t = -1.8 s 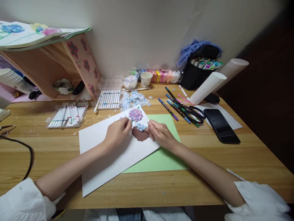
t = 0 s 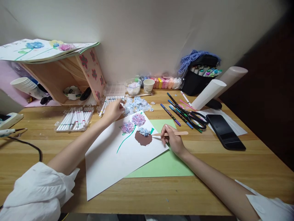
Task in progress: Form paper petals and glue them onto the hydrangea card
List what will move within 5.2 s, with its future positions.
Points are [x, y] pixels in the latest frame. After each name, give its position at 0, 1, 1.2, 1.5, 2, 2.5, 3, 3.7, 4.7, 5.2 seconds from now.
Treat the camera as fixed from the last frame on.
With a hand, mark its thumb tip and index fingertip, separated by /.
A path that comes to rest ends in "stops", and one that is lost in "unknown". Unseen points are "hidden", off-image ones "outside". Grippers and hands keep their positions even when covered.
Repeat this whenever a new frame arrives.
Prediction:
white hydrangea card: [122, 153] [122, 153] [122, 153] [119, 154] [123, 154] [127, 158] [155, 161] [169, 157] [164, 155] [166, 156]
wooden craft stick: [171, 134] [157, 134] [156, 134] [160, 133] [168, 130] [175, 128] [188, 120] [203, 120] [192, 117] [192, 119]
left hand: [126, 110]/[126, 106] [136, 130]/[141, 126] [138, 130]/[142, 126] [136, 126]/[137, 122] [130, 123]/[131, 124] [110, 133]/[109, 132] [126, 152]/[124, 153] [132, 129]/[131, 131] [127, 128]/[126, 128] [124, 125]/[123, 126]
right hand: [165, 125]/[162, 136] [145, 128]/[147, 137] [143, 129]/[147, 137] [142, 126]/[145, 135] [140, 114]/[142, 126] [170, 127]/[169, 131] [174, 120]/[179, 121] [186, 118]/[196, 121] [177, 116]/[187, 118] [178, 118]/[187, 119]

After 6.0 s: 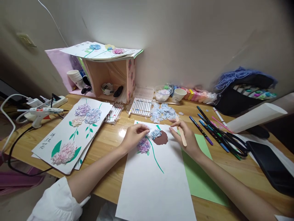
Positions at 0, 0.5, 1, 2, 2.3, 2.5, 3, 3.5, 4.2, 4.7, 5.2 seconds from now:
wooden craft stick: [181, 133] [175, 139] [175, 142] [179, 152] [179, 151] [180, 150] [178, 147] [179, 146] [179, 146] [177, 146] [167, 122]
small blue paper petal: hidden [156, 134] [158, 136] [154, 136] [158, 140] [159, 139] [159, 138] hidden hidden hidden hidden
left hand: [149, 131]/[149, 131] [155, 135]/[155, 133] [158, 139]/[157, 134] [154, 139]/[155, 134] [155, 139]/[157, 134] [156, 138]/[159, 133] [157, 136]/[159, 131] [153, 131]/[153, 132] [159, 136]/[156, 139] [158, 135]/[155, 136] [152, 128]/[151, 131]
right hand: [171, 129]/[173, 128] [162, 134]/[165, 136] [161, 138]/[166, 139] [168, 141]/[168, 151] [171, 140]/[170, 151] [173, 139]/[171, 150] [170, 136]/[169, 147] [172, 136]/[171, 147] [172, 136]/[171, 147] [169, 135]/[170, 146] [160, 120]/[163, 132]

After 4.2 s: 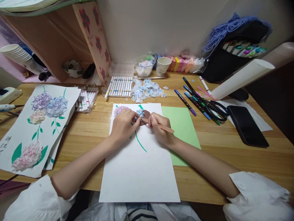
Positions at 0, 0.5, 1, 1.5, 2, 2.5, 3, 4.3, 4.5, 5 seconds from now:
wooden craft stick: [158, 125] [157, 125] [146, 100] [155, 108] [148, 106] [155, 103] [165, 113] [157, 104] [152, 111] [166, 115]
left hand: [139, 118]/[137, 121] [138, 116]/[136, 119] [130, 110]/[130, 114] [128, 109]/[128, 114] [127, 110]/[127, 114] [125, 109]/[126, 113] [111, 102]/[111, 101] [126, 108]/[127, 106] [139, 114]/[138, 116] [139, 119]/[138, 121]
right hand: [151, 116]/[151, 127] [148, 116]/[150, 126] [138, 100]/[142, 112] [144, 101]/[148, 116] [140, 101]/[144, 115] [148, 96]/[149, 109] [162, 103]/[158, 117] [147, 101]/[152, 101] [141, 111]/[148, 111] [161, 106]/[149, 113]

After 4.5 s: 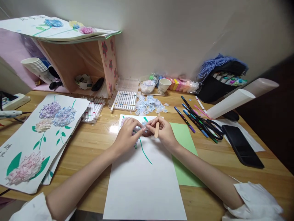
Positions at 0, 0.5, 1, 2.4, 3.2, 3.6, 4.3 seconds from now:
wooden craft stick: [157, 127] [170, 132] [163, 134] [161, 125] [162, 128] stops
left hand: [144, 128]/[143, 130] [144, 133]/[142, 134] [143, 130]/[142, 131] [131, 120]/[131, 123] [117, 116]/[118, 116] stops
right hand: [147, 126]/[153, 126] [166, 122]/[154, 129] [158, 126]/[153, 136] [157, 119]/[152, 128] [159, 120]/[154, 130] [162, 121]/[156, 134] [161, 119]/[156, 129]

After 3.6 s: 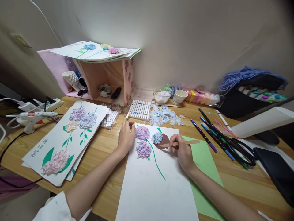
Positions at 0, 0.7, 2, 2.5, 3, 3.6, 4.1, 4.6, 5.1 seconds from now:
wooden craft stick: [180, 143] [181, 141] [180, 145] [180, 145] [176, 145] [184, 139] [186, 140] [187, 142] [183, 146]
left hand: [133, 125]/[134, 124] [133, 125]/[135, 125] [135, 126]/[136, 125] [134, 126]/[135, 125] [135, 125]/[136, 125] [152, 119]/[150, 121] [157, 117]/[157, 117] [155, 112]/[154, 114] [153, 143]/[152, 144]
right hand: [178, 134]/[172, 147] [178, 132]/[171, 142] [174, 136]/[171, 147] [173, 137]/[170, 148] [168, 137]/[168, 148] [187, 130]/[179, 140] [186, 131]/[178, 142] [187, 132]/[179, 142] [180, 138]/[174, 149]

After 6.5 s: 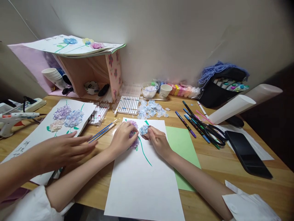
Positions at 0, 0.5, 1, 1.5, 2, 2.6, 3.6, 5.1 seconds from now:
wooden craft stick: [154, 135] [161, 141] [163, 142] [160, 139] [161, 139] [161, 139] [164, 136] [163, 139]
blue paintbrushes: [103, 131] [101, 124] [103, 125] [100, 131] stops
left hand: [137, 132]/[137, 134] [103, 129]/[101, 130] [101, 128]/[102, 127] [111, 126]/[111, 125] [138, 112]/[138, 111] [141, 110]/[141, 112] [138, 134]/[139, 135] [140, 134]/[141, 135]
right hand: [149, 130]/[150, 139] [155, 133]/[152, 143] [155, 133]/[153, 143] [154, 131]/[152, 142] [156, 131]/[154, 142] [156, 132]/[153, 142] [155, 128]/[151, 135] [160, 131]/[158, 143]

